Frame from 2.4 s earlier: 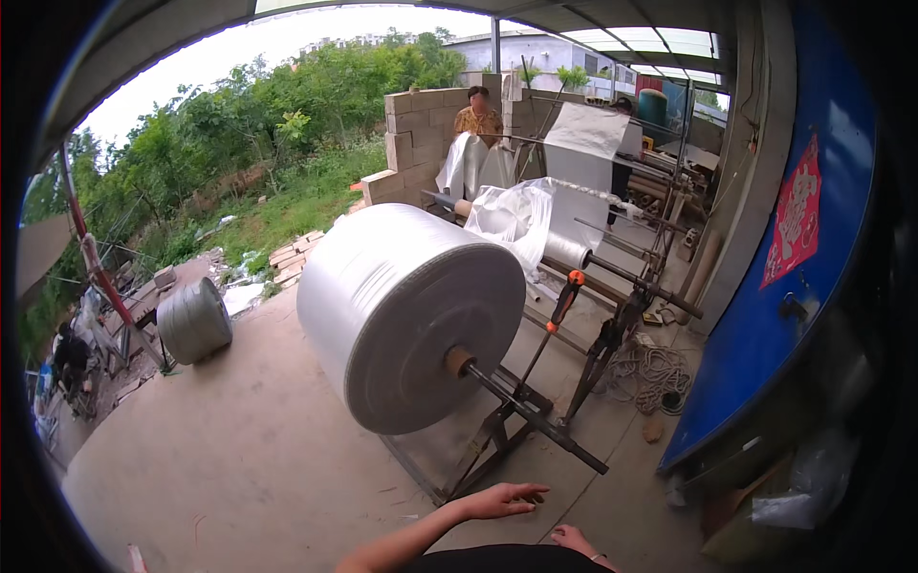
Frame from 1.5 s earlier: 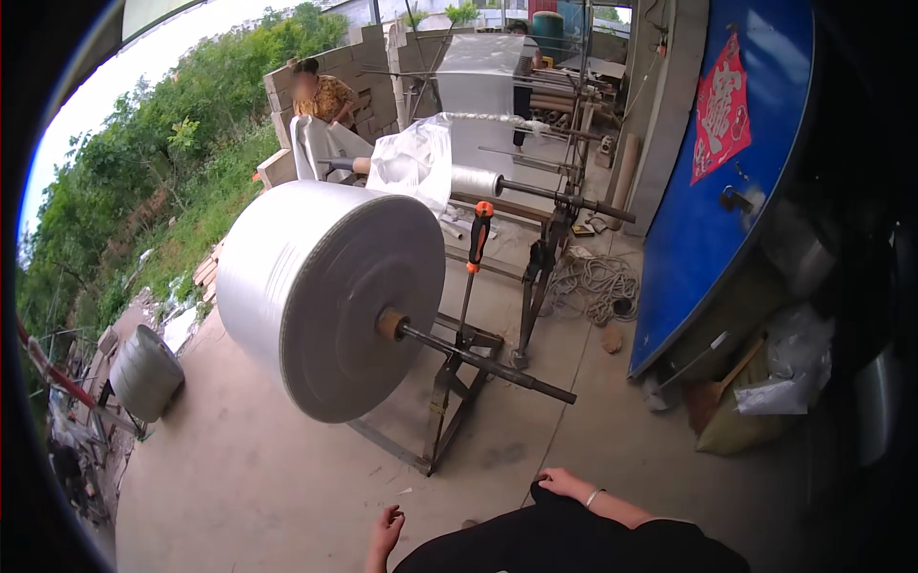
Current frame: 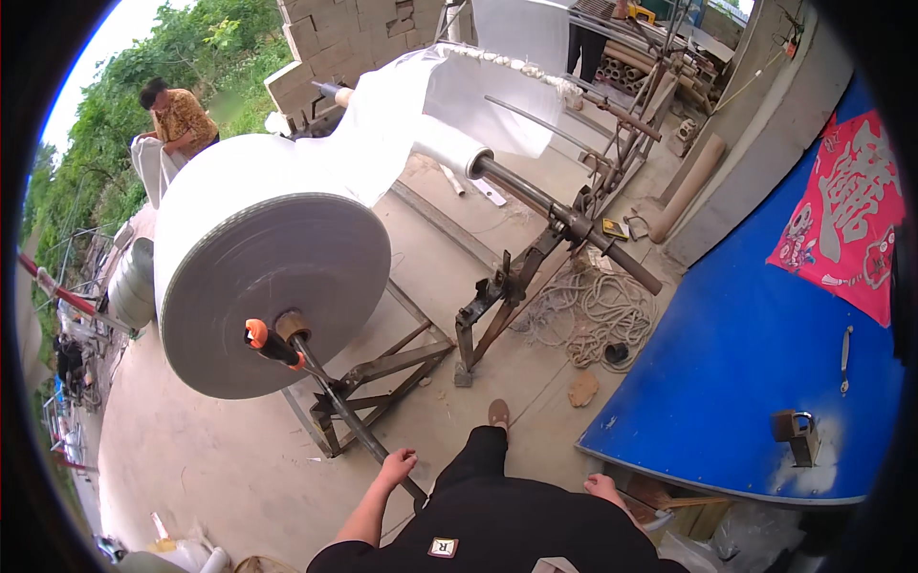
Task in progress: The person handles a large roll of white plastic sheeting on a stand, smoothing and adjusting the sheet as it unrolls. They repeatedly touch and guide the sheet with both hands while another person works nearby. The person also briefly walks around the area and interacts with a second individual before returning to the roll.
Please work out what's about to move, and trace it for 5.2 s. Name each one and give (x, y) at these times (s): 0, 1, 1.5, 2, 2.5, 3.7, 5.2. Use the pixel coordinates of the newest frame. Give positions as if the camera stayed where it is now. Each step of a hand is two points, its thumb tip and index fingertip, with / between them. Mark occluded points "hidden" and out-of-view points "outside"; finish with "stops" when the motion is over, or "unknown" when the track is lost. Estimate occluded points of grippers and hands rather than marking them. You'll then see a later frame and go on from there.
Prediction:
left hand: (415, 458)/(413, 452) (306, 237)/(290, 225) (248, 223)/(224, 217) (245, 225)/(223, 218) (245, 222)/(225, 216) (247, 220)/(226, 215) (532, 528)/(534, 531)
right hand: (586, 484)/(590, 478) (495, 165)/(492, 165) (442, 87)/(450, 96) (450, 68)/(446, 74) (448, 107)/(444, 114) (505, 103)/(504, 105) (434, 314)/(437, 316)

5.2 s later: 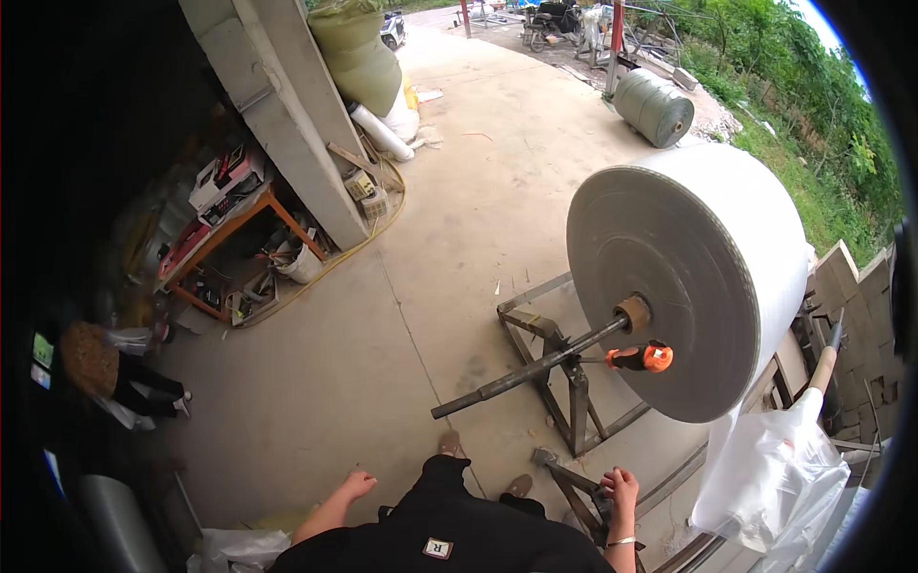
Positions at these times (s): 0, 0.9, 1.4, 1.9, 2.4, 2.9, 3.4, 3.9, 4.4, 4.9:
large roll of white plastic sheeting: (688, 279) (688, 279) (688, 279) (691, 266) (694, 261) (694, 259) (698, 266) (696, 268) (697, 264) (703, 260)
left hand: (377, 480)/(373, 477) (344, 323)/(347, 321) (329, 274)/(326, 278) (386, 217)/(385, 220) (512, 145)/(513, 147) (658, 126)/(661, 130) (758, 183)/(766, 193) (710, 167)/(710, 179) (701, 187)/(708, 191) (772, 201)/(787, 203)
right hand: (617, 470)/(614, 470) (441, 349)/(451, 345) (577, 238)/(591, 241) (712, 237)/(720, 275) (683, 229)/(692, 251) (643, 206)/(648, 218) (696, 232)/(692, 245) (602, 209)/(593, 223) (566, 217)/(558, 225) (718, 231)/(714, 243)

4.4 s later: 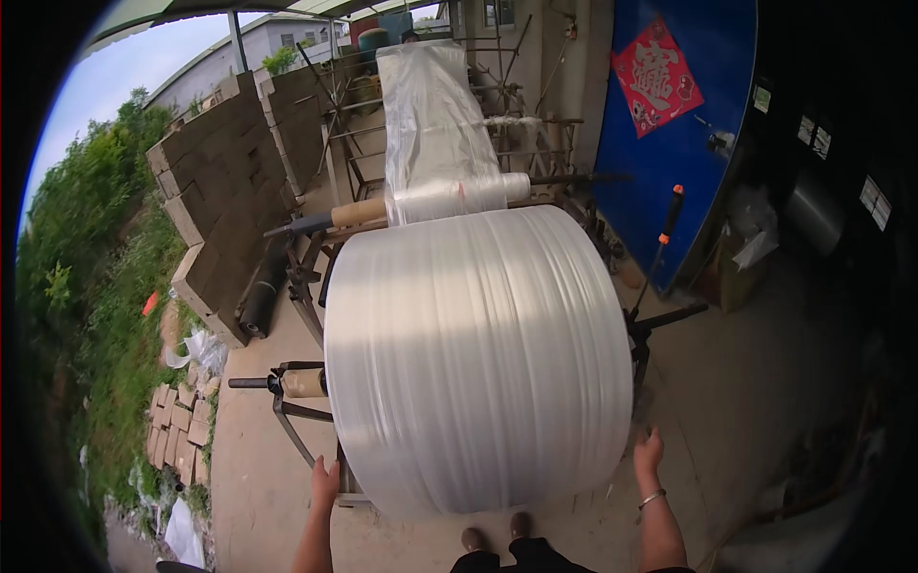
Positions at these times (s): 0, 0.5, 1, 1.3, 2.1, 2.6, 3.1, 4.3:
left hand: (341, 463)/(326, 457) (370, 286)/(343, 268) (380, 442)/(348, 424) (419, 517)/(391, 500) (393, 262)/(374, 231) (371, 379)/(341, 360) (406, 493)/(375, 482) (357, 355)/(328, 344)
right hand: (637, 437)/(648, 425) (578, 260)/(602, 245) (604, 407)/(636, 389) (596, 468)/(620, 453) (551, 243)/(566, 208) (591, 344)/(616, 322) (599, 452)/(624, 434) (592, 317)/(620, 304)

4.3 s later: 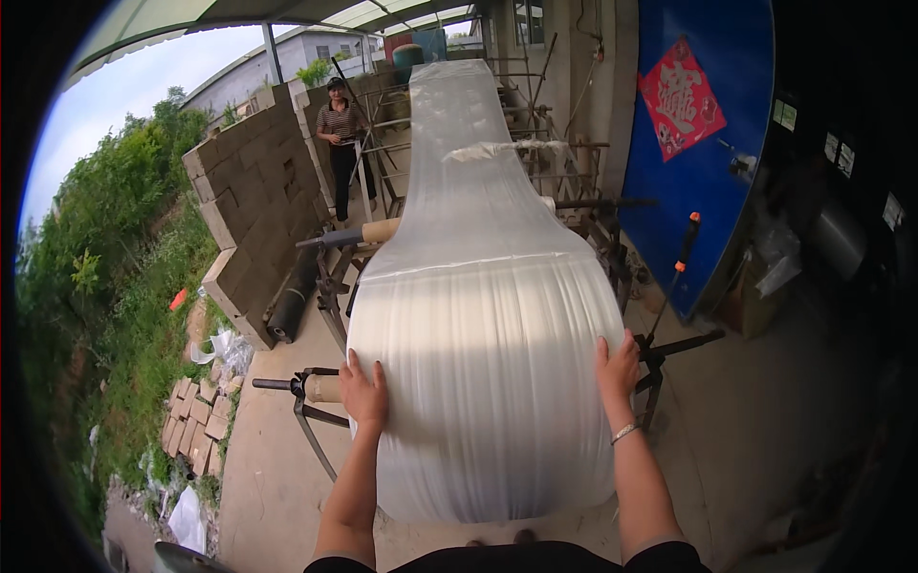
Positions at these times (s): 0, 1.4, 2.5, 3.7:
large roll of white plastic sheeting: (485, 384) (490, 376) (485, 361) (490, 375)
left hand: (377, 364)/(350, 352) (379, 501)/(353, 485) (380, 355)/(353, 342) (409, 527)/(382, 509)
right hand: (601, 341)/(629, 329) (626, 475)/(644, 466) (603, 326)/(628, 318) (613, 499)/(624, 492)

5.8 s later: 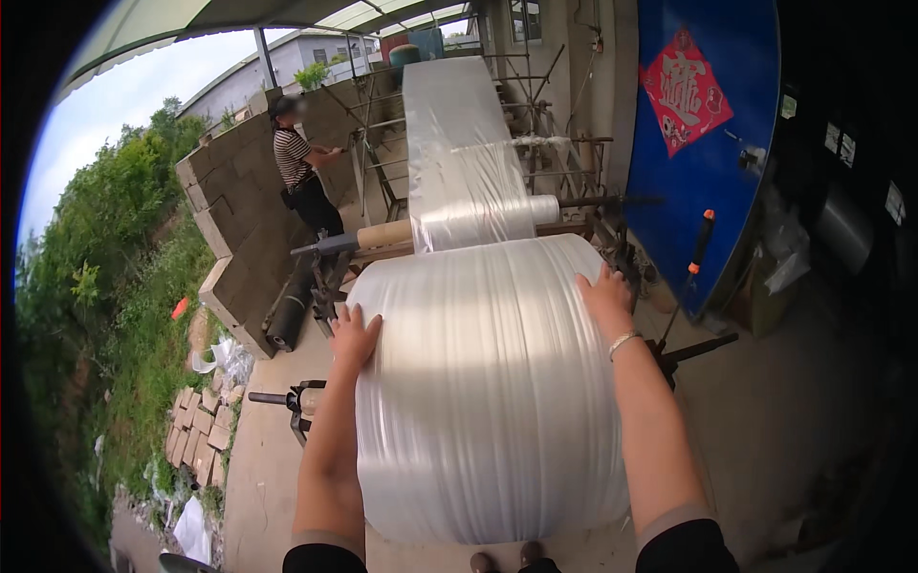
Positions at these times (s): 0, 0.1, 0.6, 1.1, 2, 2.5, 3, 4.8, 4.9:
left hand: (387, 315)/(366, 296) (374, 369)/(347, 352) (411, 567)/(386, 548) (361, 333)/(342, 320) (329, 416)/(325, 411) (351, 465)/(352, 468) (325, 474)/(332, 483) (404, 552)/(393, 542) (369, 541)/(362, 537)
right hand: (580, 278)/(605, 257) (611, 330)/(639, 321) (615, 527)/(631, 521) (608, 294)/(632, 276) (665, 407)/(673, 397) (641, 442)/(644, 450) (660, 438)/(665, 431) (617, 523)/(621, 518) (639, 518)/(641, 515)

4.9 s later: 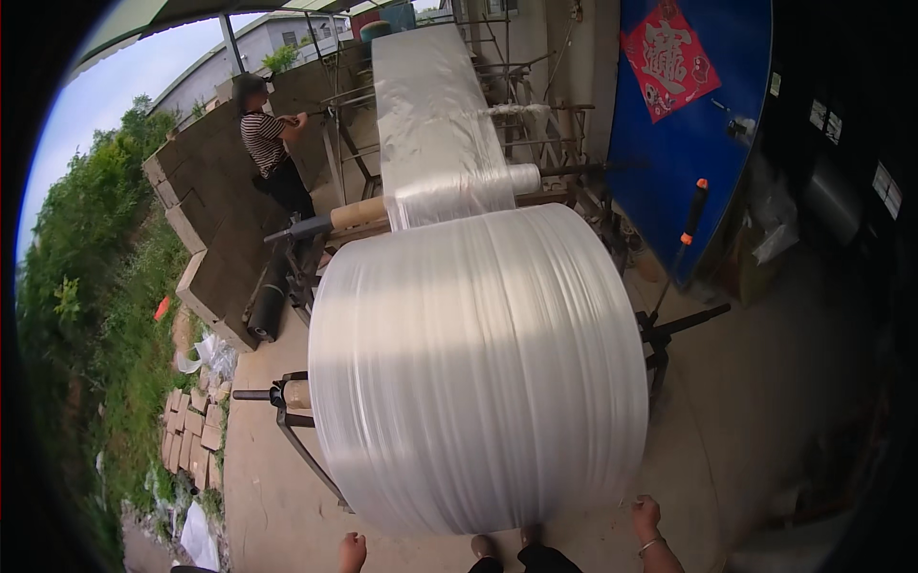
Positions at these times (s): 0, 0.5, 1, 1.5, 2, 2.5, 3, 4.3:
large roll of white plastic sheeting: (478, 367) (475, 370) (480, 369) (476, 371) (476, 372) (481, 375) (470, 377) (479, 391)
left hand: (366, 536)/(359, 532) (330, 336)/(311, 338) (329, 508)/(333, 510) (328, 359)/(320, 372) (319, 462)/(316, 460) (356, 437)/(339, 432) (346, 514)/(337, 508) (447, 332)/(433, 293)
right hand: (637, 496)/(640, 492) (611, 296)/(625, 302) (650, 487)/(652, 483) (625, 324)/(635, 328) (662, 416)/(667, 407) (637, 400)/(641, 404) (640, 453)/(646, 445) (488, 307)/(498, 264)

